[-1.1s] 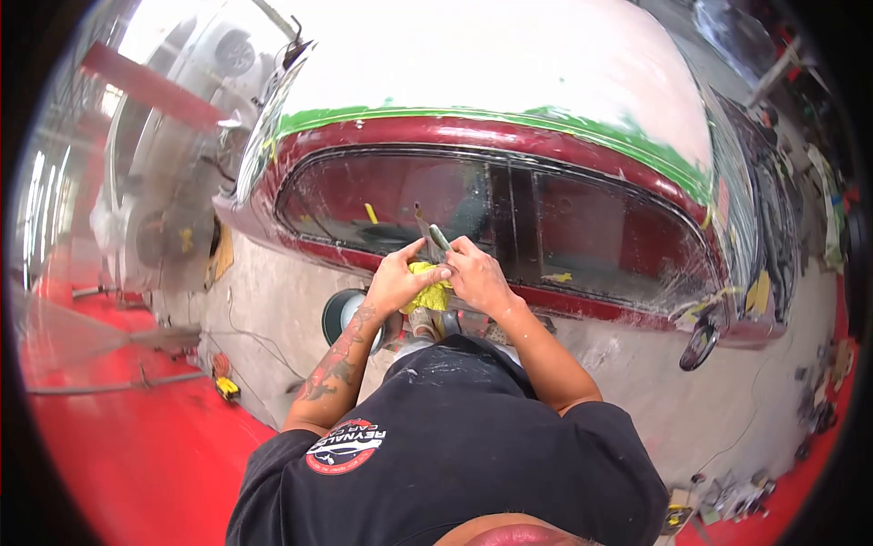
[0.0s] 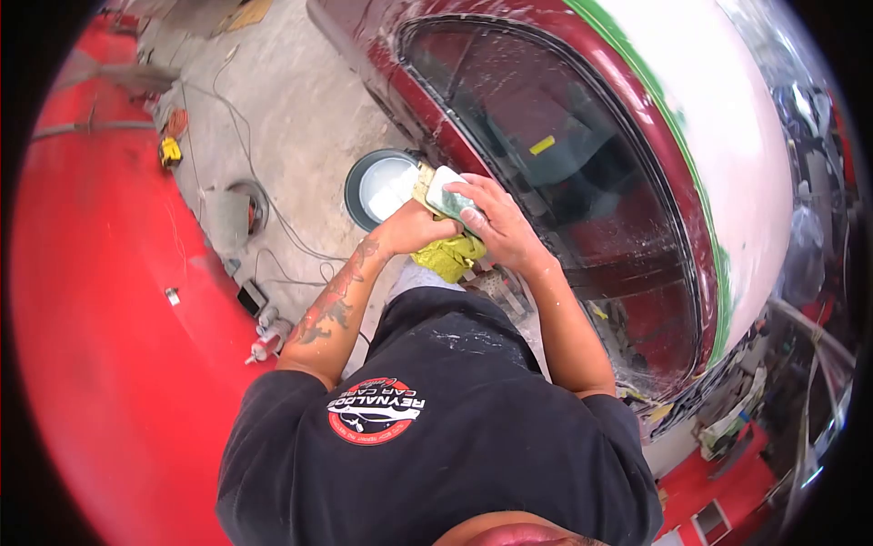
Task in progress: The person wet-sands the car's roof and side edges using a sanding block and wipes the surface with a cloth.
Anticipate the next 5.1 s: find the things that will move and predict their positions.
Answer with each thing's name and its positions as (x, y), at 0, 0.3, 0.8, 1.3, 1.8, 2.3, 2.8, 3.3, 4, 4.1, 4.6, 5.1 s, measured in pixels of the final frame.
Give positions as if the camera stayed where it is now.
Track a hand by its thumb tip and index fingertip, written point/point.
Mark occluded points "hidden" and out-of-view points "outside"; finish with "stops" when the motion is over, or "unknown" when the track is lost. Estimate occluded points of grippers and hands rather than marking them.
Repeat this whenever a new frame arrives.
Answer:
yellow cloth: (447, 255) (412, 244) (396, 217) (401, 233) (398, 237) (369, 203) (391, 203) (385, 139) (712, 117) (715, 120) (644, 31) (630, 30)
sanding block wrapped in sandpaper: (449, 195) (419, 180) (387, 154) (394, 163) (394, 173) (408, 192) (435, 174) (469, 151) (747, 264) (746, 278) (734, 326) (682, 49)
left hand: (455, 227)/(465, 207) (421, 217)/(429, 195) (396, 181)/(383, 144) (402, 201)/(400, 154) (408, 205)/(396, 152) (368, 187)/(363, 179) (393, 207)/(385, 203) (368, 123)/(385, 120) (717, 128)/(714, 95) (720, 131)/(717, 102) (654, 46)/(656, 14) (632, 44)/(637, 20)
right hand: (466, 214)/(455, 185) (424, 196)/(414, 166) (401, 174)/(396, 151) (389, 185)/(393, 149) (396, 198)/(400, 159) (407, 176)/(406, 182) (400, 208)/(404, 211) (481, 141)/(472, 140) (741, 261)/(747, 253) (740, 279)/(747, 279) (731, 320)/(735, 325) (675, 45)/(676, 47)

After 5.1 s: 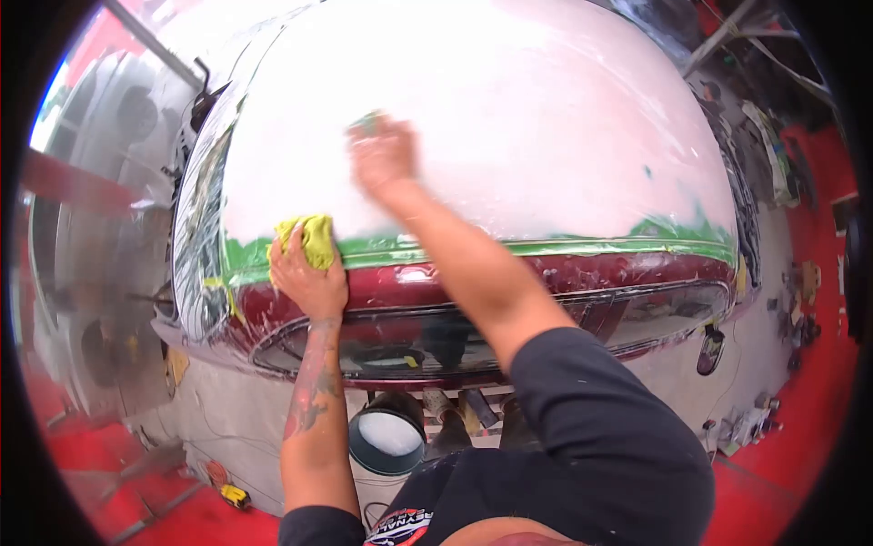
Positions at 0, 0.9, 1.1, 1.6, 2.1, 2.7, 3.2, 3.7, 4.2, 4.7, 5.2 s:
yellow cloth: (308, 240) (309, 238) (309, 237) (308, 238) (306, 238) (298, 249) (294, 254) (295, 255) (295, 254) (309, 239) (296, 225)
sanding block wrapped in sandpaper: (370, 130) (608, 63) (416, 30) (519, 23) (471, 16) (622, 93) (408, 98) (662, 152) (333, 196) (634, 150) (635, 165)
left hand: (329, 242)/(297, 225) (325, 243)/(297, 221) (324, 244)/(297, 221) (322, 247)/(297, 224) (325, 247)/(299, 221) (326, 250)/(297, 224) (324, 250)/(296, 227) (327, 248)/(296, 228) (326, 247)/(296, 230) (325, 241)/(299, 221) (319, 223)/(287, 210)
right hand: (359, 142)/(367, 134) (598, 65)/(606, 61) (408, 33)/(417, 27) (509, 29)/(514, 22) (462, 20)/(467, 14) (617, 107)/(619, 94) (410, 119)/(405, 95) (647, 159)/(653, 142) (345, 213)/(330, 188) (619, 172)/(620, 147) (630, 180)/(629, 163)

